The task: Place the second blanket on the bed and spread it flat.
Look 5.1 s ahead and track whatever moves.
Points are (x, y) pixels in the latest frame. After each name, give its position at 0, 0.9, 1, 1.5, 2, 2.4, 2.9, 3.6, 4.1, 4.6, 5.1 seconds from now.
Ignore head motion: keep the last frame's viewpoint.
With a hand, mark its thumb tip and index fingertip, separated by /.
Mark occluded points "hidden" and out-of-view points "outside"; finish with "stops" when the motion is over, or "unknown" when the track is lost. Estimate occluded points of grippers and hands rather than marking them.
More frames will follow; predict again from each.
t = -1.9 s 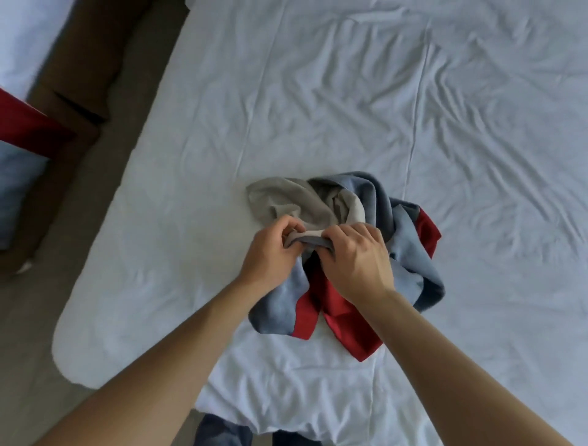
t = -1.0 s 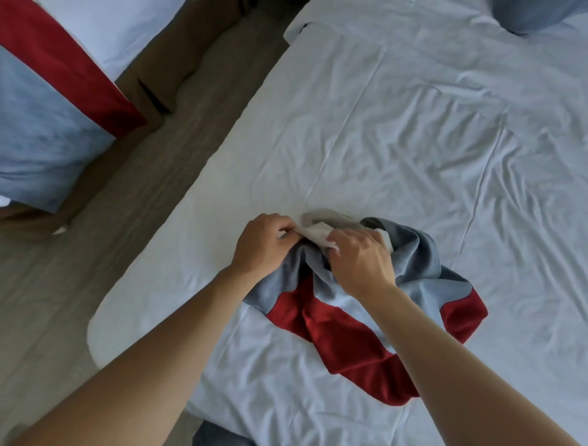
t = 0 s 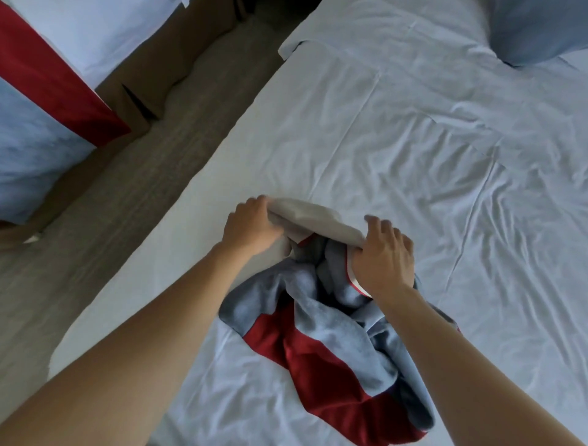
blue-gray blanket with red stripe: (326, 326) (329, 313) (327, 306) (303, 273) (277, 262) (260, 260) (244, 252) (232, 259) (246, 279) (286, 291) (309, 295)
left hand: (279, 228)/(270, 204) (302, 233)/(288, 232) (301, 229)/(291, 228) (214, 207)/(205, 215) (194, 218)/(188, 224) (141, 239)/(133, 242) (104, 255)/(100, 256) (95, 264)/(95, 269) (199, 239)/(197, 224) (272, 237)/(274, 239) (333, 243)/(337, 238)
right hand: (363, 246)/(364, 231) (315, 210)/(316, 213) (316, 199)/(318, 202) (302, 160)/(304, 161) (243, 173)/(244, 176) (223, 170)/(227, 178) (213, 166)/(212, 167) (190, 171)/(191, 163) (233, 205)/(236, 196) (339, 276)/(338, 277) (355, 271)/(370, 268)

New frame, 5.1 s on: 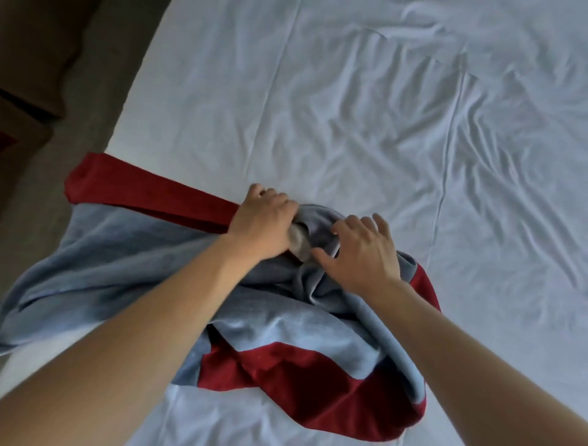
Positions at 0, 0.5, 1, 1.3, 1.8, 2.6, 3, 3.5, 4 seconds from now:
blue-gray blanket with red stripe: (266, 299) (291, 306) (303, 325) (312, 326) (343, 330) (335, 325) (323, 317) (314, 316) (329, 321)
left hand: (286, 224)/(290, 216) (349, 261)/(347, 240) (368, 325)/(340, 303) (386, 329)/(363, 307) (435, 275)/(416, 248) (403, 284)/(410, 287) (364, 237)/(359, 245) (361, 273)/(374, 268) (395, 248)/(391, 253)
right hand: (321, 251)/(339, 241) (391, 284)/(390, 285) (417, 322)/(412, 318) (494, 308)/(481, 302) (446, 312)/(448, 315) (411, 252)/(407, 242) (417, 254)/(412, 260) (396, 304)/(392, 288) (431, 265)/(423, 235)

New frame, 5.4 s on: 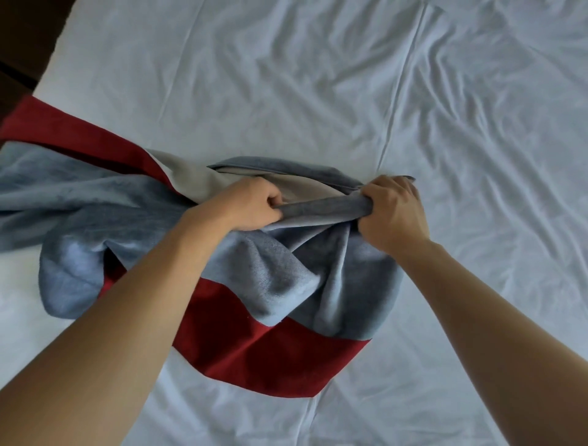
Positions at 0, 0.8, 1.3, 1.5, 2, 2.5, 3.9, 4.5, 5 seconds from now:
blue-gray blanket with red stripe: (216, 244) (233, 241) (263, 246) (269, 244) (284, 240) (313, 236) (365, 225) (389, 228) (404, 221)
left hand: (281, 210)/(281, 213) (323, 245)/(308, 241) (386, 270)/(370, 257) (311, 272)/(304, 240) (346, 245)/(355, 211) (416, 224)/(421, 217) (449, 261)/(432, 244) (483, 225)/(469, 209) (427, 187)/(428, 176)
right hand: (366, 215)/(356, 201) (362, 238)/(360, 237) (398, 268)/(386, 243) (436, 273)/(428, 264) (395, 260)/(388, 231) (455, 279)/(466, 216) (564, 267)/(572, 264) (505, 235)/(500, 216) (497, 215)/(489, 189)

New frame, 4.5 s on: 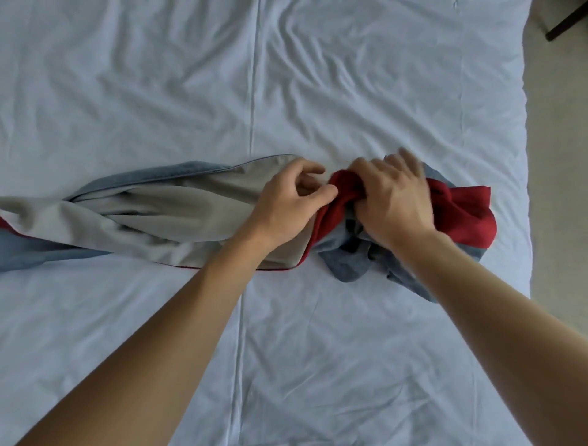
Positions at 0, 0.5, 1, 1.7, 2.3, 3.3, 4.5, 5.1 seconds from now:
blue-gray blanket with red stripe: (253, 216) (271, 205) (249, 170) (264, 159) (250, 143) (229, 216) (42, 219) (69, 199)
left hand: (334, 189)/(326, 175) (283, 163)/(285, 152) (196, 94)/(204, 85) (219, 212)/(219, 185) (217, 161)/(217, 168) (210, 267)/(206, 265) outside outside
right hand: (371, 192)/(364, 174) (355, 174)/(342, 150) (331, 106)/(324, 94) (315, 234)/(308, 207) (315, 176)/(317, 182) (323, 307)/(316, 299) (66, 173)/(66, 174) (60, 108)/(75, 114)

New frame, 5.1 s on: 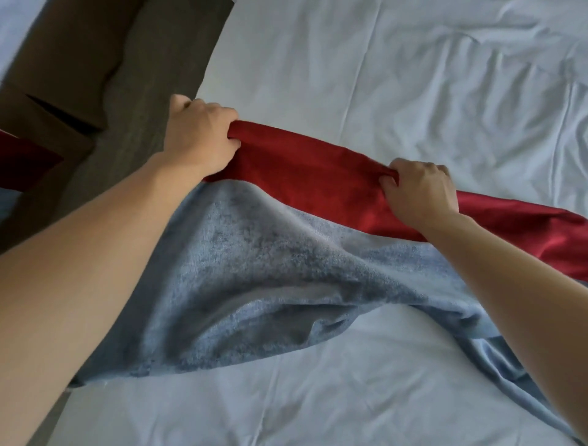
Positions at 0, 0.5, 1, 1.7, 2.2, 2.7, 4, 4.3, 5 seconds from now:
blue-gray blanket with red stripe: (367, 262) (356, 256) (345, 278) (396, 288) (437, 271) (462, 315) outside outside outside
left hand: (238, 133)/(225, 132) (239, 156)/(225, 116) (275, 346)/(267, 336) (277, 289)/(290, 284) (375, 288)/(371, 280) (379, 344)/(381, 344) outside outside outside
right hand: (387, 172)/(393, 179) (377, 175)/(388, 166) (349, 335)/(348, 333) (464, 319)/(469, 311) (488, 295)/(482, 290) (476, 357)/(475, 350) outside outside outside

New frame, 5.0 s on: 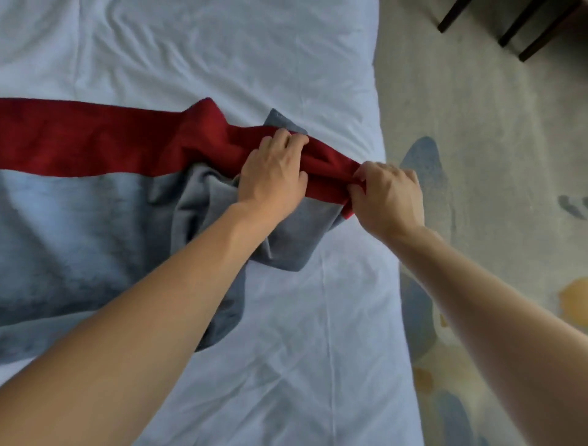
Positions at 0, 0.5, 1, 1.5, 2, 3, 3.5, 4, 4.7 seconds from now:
blue-gray blanket with red stripe: (156, 211) (254, 205) (185, 204) (164, 198) (201, 185) (271, 205) (297, 213) (309, 225) (282, 241)
left hand: (307, 169)/(310, 138) (378, 182)/(371, 173) (211, 144)/(212, 145) (270, 137)/(266, 139) (372, 134)/(359, 123) (385, 144)/(375, 136) (428, 269)/(418, 247) (442, 243)/(440, 233) (441, 271)/(444, 271)
right hand: (369, 186)/(366, 188) (437, 209)/(432, 194) (322, 166)/(317, 155) (312, 172)/(313, 160) (411, 135)/(395, 131) (428, 185)/(435, 203) (444, 242)/(447, 244) (423, 275)/(408, 287) (468, 286)/(473, 293)

